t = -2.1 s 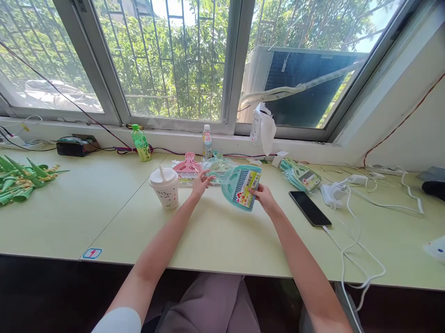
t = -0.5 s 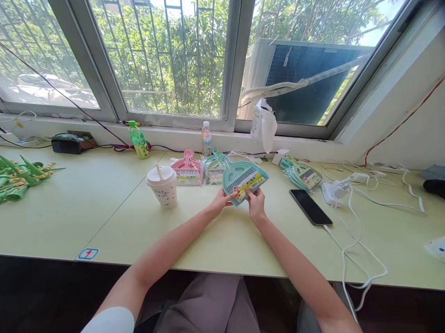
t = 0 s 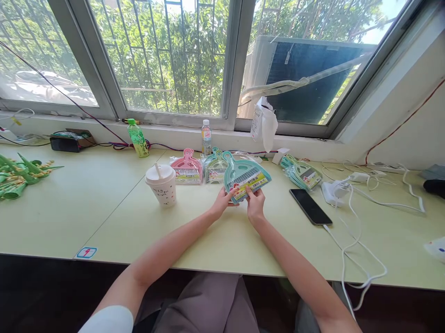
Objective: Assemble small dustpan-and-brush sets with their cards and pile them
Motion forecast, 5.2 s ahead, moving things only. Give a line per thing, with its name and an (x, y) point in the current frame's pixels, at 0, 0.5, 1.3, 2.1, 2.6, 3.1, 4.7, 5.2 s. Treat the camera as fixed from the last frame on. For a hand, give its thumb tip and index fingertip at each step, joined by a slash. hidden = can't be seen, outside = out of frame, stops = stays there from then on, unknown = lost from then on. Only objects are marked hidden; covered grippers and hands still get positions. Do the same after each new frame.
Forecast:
left hand: (238, 188)/(235, 187) (238, 191)/(232, 186) (234, 187)/(230, 180) (234, 188)/(232, 180) (230, 188)/(227, 178) unknown
right hand: (247, 186)/(250, 183) (257, 181)/(258, 181) (254, 180)/(252, 178) (248, 185)/(250, 182) (248, 185)/(247, 185) (253, 185)/(250, 176) (256, 181)/(261, 174) (261, 181)/(263, 180)

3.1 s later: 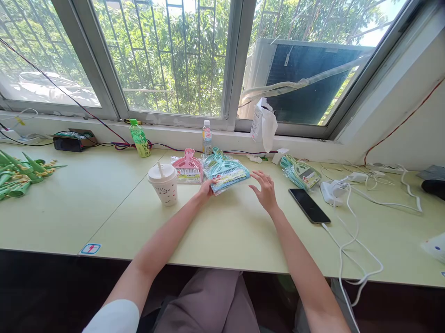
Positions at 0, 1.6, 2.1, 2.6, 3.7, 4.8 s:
teal dustpan-and-brush set with card: hidden (237, 182) (245, 181) (233, 183) (253, 174) (211, 163)
right hand: (253, 184)/(249, 175) (256, 180)/(261, 174) (261, 181)/(263, 179) unknown

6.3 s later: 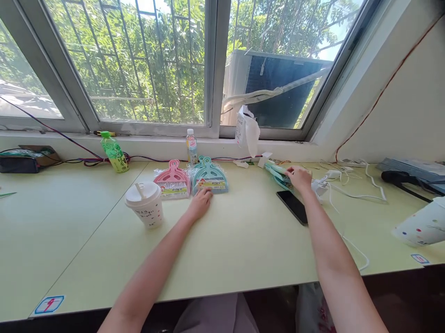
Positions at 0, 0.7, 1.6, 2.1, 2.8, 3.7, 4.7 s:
light green dustpan: (280, 171) (251, 162) (221, 182) (228, 187) (232, 191) (251, 182) (245, 187)
light green brush with grey bristles: hidden hidden (222, 182) (229, 186) (234, 190) (252, 183) (245, 187)
yellow printed card: hidden hidden (232, 187) (237, 191) (242, 193) (258, 186) (253, 189)
clear plastic bag: hidden (247, 160) (214, 180) (212, 182) (197, 183) (172, 173) (168, 180)
left hand: (207, 200)/(214, 197) (213, 199)/(217, 200) (211, 194)/(209, 184) (218, 200)/(217, 185) (206, 187)/(205, 179) (167, 181)/(169, 181) (185, 184)/(170, 179)
right hand: (286, 172)/(288, 173) (257, 175)/(256, 174) (237, 190)/(239, 190) (241, 189)/(243, 184) (244, 191)/(243, 184) (259, 186)/(262, 183) (253, 188)/(256, 184)

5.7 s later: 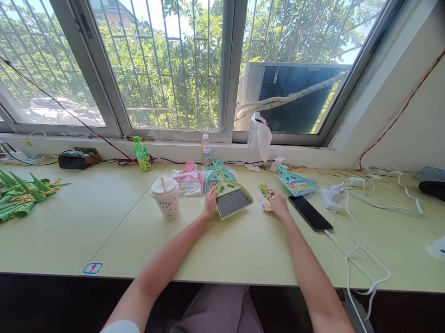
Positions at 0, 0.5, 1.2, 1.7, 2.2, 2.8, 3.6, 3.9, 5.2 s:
light green dustpan: (232, 197) (234, 203) (232, 199) (241, 211) (240, 218) (240, 217) (247, 227) (246, 225) (241, 214)
light green brush with grey bristles: (232, 197) (235, 203) (258, 204) (271, 210) (273, 214) (279, 202) (252, 226) (251, 224) (242, 213)
left hand: (218, 190)/(222, 185) (229, 197)/(230, 189) (219, 188)/(224, 186) (226, 197)/(224, 207) (225, 202)/(222, 210) (226, 203)/(223, 211) (230, 208)/(236, 205) (230, 207)/(235, 207) (235, 199)/(238, 193)
right hand: (266, 197)/(267, 190) (239, 195)/(239, 194) (251, 189)/(245, 198) (266, 199)/(269, 203) (265, 203)/(266, 203) (274, 191)/(277, 191) (242, 213)/(245, 212) (239, 212)/(242, 210) (241, 197)/(243, 200)

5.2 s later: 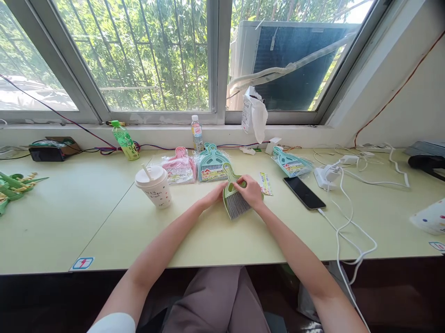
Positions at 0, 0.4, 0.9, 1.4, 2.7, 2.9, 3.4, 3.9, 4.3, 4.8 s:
light green dustpan: (235, 199) (230, 184) (223, 179) (222, 179) (224, 178) (228, 176) (234, 174) (237, 176) (234, 175) (233, 175)
light green brush with grey bristles: (236, 198) (232, 185) (225, 179) (224, 180) (226, 176) (228, 174) (235, 172) (238, 174) (235, 173) (234, 173)
yellow printed card: (266, 183) (266, 183) (262, 187) (262, 184) (225, 184) (228, 181) (244, 180) (249, 179) (242, 177) (242, 179)
clear plastic bag: (179, 169) (179, 169) (179, 169) (179, 169) (179, 169) (179, 169) (181, 168) (202, 173) (202, 168) (207, 160)
left hand: (229, 185)/(231, 179) (225, 184)/(223, 177) (219, 180)/(214, 173) (219, 180)/(213, 172) (225, 184)/(217, 171) (208, 169)/(219, 174) (187, 175)/(192, 166) (197, 173)/(201, 172) (198, 175)/(202, 171) (205, 174)/(208, 170)
right hand: (234, 182)/(237, 185) (260, 180)/(261, 170) (260, 186)/(256, 181) (258, 178)/(261, 172) (233, 184)/(237, 179) (237, 181)/(241, 176) (243, 179)/(247, 174) (246, 180)/(250, 175) (244, 179)/(247, 174) (241, 180)/(244, 176)

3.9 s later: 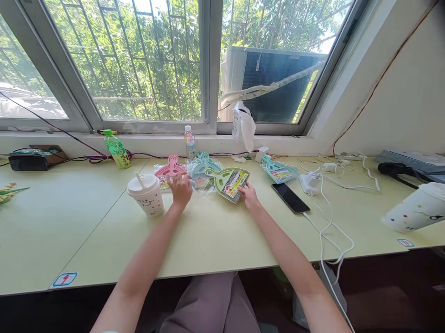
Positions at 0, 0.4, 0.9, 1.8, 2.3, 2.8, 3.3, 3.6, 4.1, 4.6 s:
yellow printed card: (236, 184) (232, 183) (231, 184) (229, 183) (226, 185) (227, 184) (230, 186) (231, 188) (231, 191) (228, 186)
clear plastic bag: (195, 180) (195, 176) (200, 168) (216, 165) (216, 167) (219, 169) (226, 168) (229, 168) (230, 169) (225, 169)
left hand: (190, 181)/(195, 179) (192, 183)/(196, 179) (198, 181)/(201, 178) (216, 186)/(217, 180) (213, 185)/(215, 181) (220, 187)/(219, 182) (220, 191)/(209, 176) (223, 193)/(212, 177) (228, 198)/(216, 179) (221, 193)/(207, 177)
right hand: (237, 186)/(241, 182) (236, 186)/(238, 181) (233, 187)/(236, 183) (230, 187)/(233, 183) (227, 189)/(230, 184) (229, 188)/(235, 184) (236, 184)/(238, 183) (237, 181)/(238, 183) (238, 181)/(238, 182) (235, 183)/(235, 180)

